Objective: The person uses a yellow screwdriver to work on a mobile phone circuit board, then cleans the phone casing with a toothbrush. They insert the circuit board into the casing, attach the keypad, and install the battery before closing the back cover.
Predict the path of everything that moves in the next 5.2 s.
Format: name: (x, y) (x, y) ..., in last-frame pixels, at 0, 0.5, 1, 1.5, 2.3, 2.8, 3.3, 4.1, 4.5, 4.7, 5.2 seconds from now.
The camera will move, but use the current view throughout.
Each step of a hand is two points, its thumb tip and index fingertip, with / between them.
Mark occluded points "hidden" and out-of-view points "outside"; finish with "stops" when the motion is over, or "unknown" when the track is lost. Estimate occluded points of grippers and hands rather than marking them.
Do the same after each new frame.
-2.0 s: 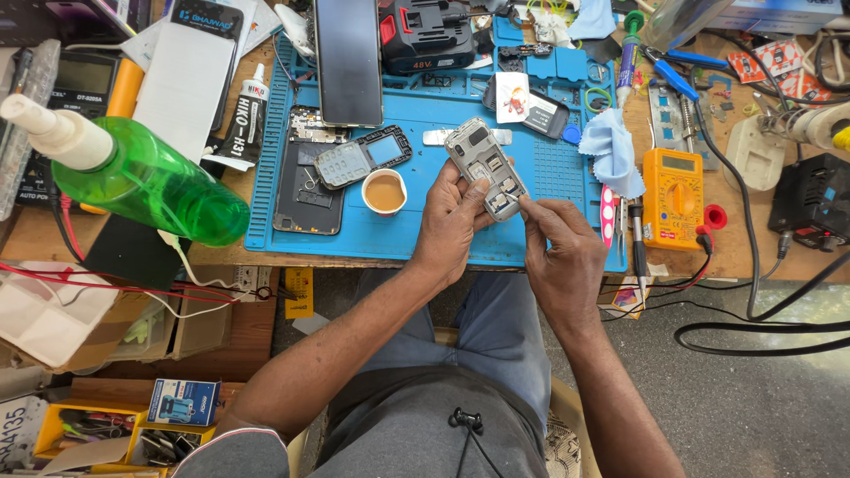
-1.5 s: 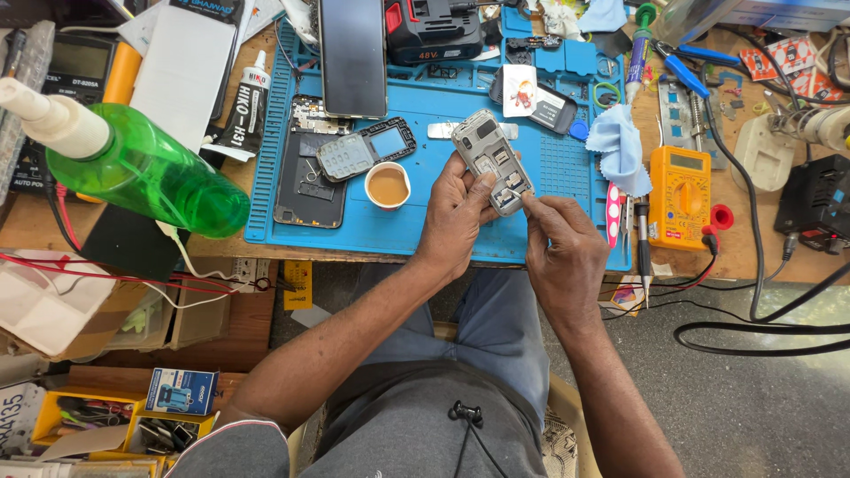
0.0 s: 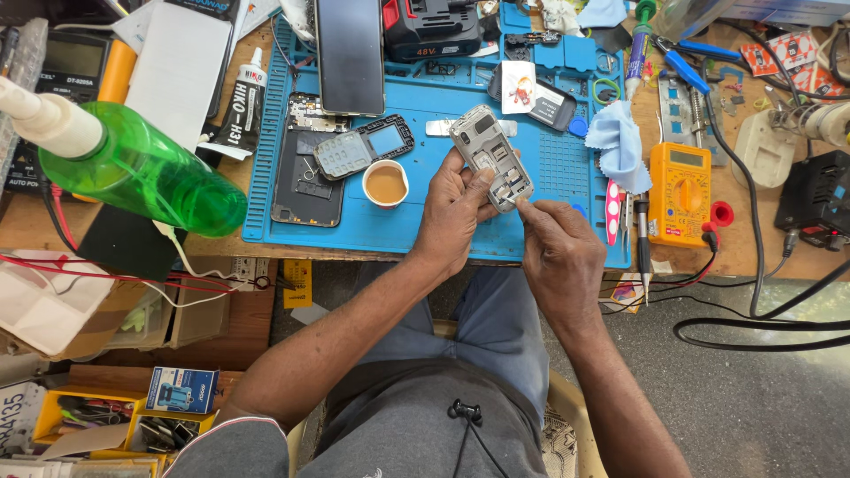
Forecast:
grey keypad phone body: (491, 159) (490, 154) (535, 205) (545, 182) (528, 214) (538, 232) (517, 210) stops
metal tweezers: (522, 204) (555, 194) (613, 173) (632, 158) (560, 306) (573, 313) (598, 208) (550, 199) stops
left hand: (491, 170)/(497, 145) (484, 170)/(491, 144) (513, 194)/(535, 193) (507, 174)/(539, 176) (501, 191)/(511, 156) (520, 257)/(551, 183) (525, 201)/(540, 181) (524, 195)/(534, 192) stops
right hand: (527, 219)/(521, 198) (539, 207)/(550, 183) (577, 189)/(571, 154) (588, 160)/(594, 126) (555, 268)/(542, 265) (567, 267)/(557, 268) (589, 216)/(598, 173) (548, 209)/(550, 192) stops

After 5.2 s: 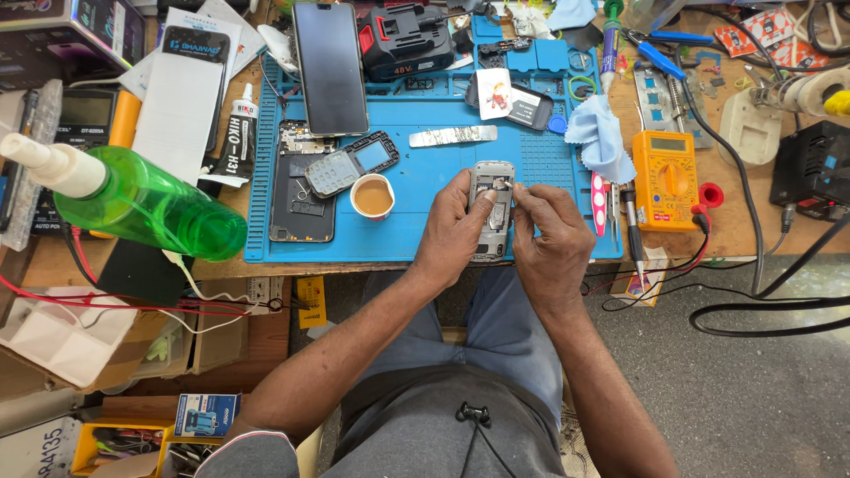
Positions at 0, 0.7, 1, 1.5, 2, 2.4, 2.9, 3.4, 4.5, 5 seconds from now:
right hand: (515, 201)/(517, 187) (514, 206)/(514, 194) (513, 208)/(511, 194) (516, 206)/(514, 194) (515, 208)/(510, 196) (517, 205)/(515, 189) (527, 198)/(511, 175) (535, 197)/(519, 181) (525, 204)/(515, 187) (522, 205)/(514, 189)

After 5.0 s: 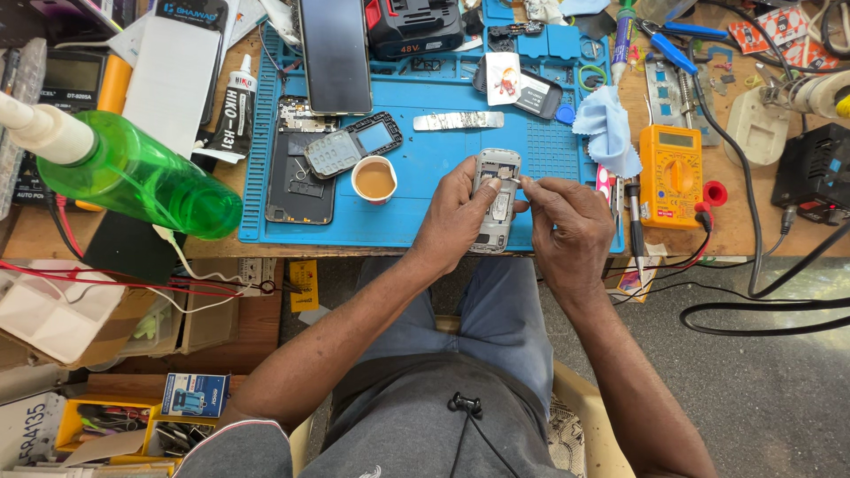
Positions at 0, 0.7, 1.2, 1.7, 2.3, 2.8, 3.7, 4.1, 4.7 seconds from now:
grey keypad phone body: (495, 200) (496, 203) (496, 204) (496, 205) (491, 206) (491, 196) (488, 189) (496, 173) (472, 157)
metal tweezers: (525, 183) (530, 177) (526, 176) (527, 178) (539, 182) (561, 176) (570, 188) (575, 194) (575, 194)
left hand: (499, 178)/(511, 173) (504, 182)/(513, 173) (505, 184)/(516, 174) (505, 183)/(514, 176) (482, 174)/(511, 170) (475, 148)/(512, 144) (502, 210)/(489, 133) (500, 197)/(492, 132) (463, 156)/(479, 126)
right hand: (531, 197)/(525, 180) (538, 190)/(532, 173) (538, 194)/(526, 173) (538, 192)/(530, 176) (536, 190)/(539, 173) (553, 174)/(562, 149) (536, 171)/(524, 154) (527, 99)/(529, 78) (521, 114)/(534, 86)

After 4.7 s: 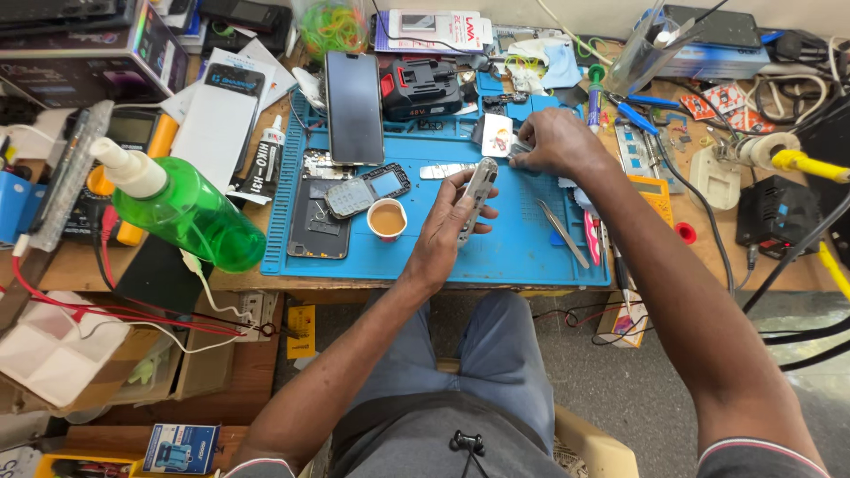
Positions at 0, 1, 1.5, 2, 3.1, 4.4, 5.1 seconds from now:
grey keypad phone body: (475, 199) (483, 139) (474, 129) (469, 128) (509, 145) (535, 168) (521, 196)
phone battery: (519, 150) (523, 145) (525, 143) (515, 123) (522, 155) hidden hidden
white card with red picture: (497, 135) (509, 143) (501, 143) (498, 145) hidden hidden (495, 172)
left hand: (469, 198)/(482, 174) (471, 122)/(481, 108) (467, 123)/(472, 108) (460, 121)/(467, 108) (486, 124)/(518, 110) (522, 183)/(519, 159) (513, 238)/(503, 180)
right hand: (516, 167)/(526, 144) (523, 146)/(527, 121) (512, 158)/(521, 132) (520, 143)/(526, 115) (540, 144)/(538, 124) (537, 196)/(533, 175) (538, 218)/(534, 218)

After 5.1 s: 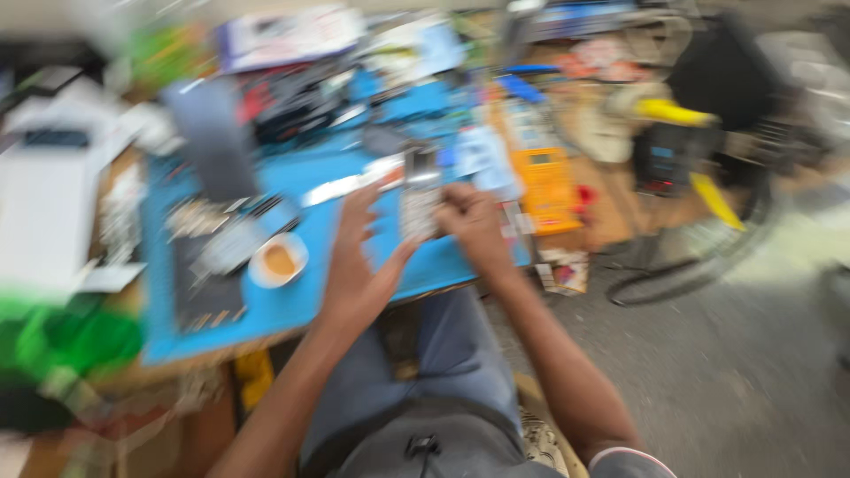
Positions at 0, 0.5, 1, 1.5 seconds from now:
grey keypad phone body: (420, 193) (418, 210) (423, 208) (428, 207)
paper cup of tea: (278, 262) (295, 257) (311, 253) (287, 264)
right hand: (442, 211)/(439, 211) (435, 236)/(432, 224) (443, 234)/(439, 222) (445, 222)/(437, 215)

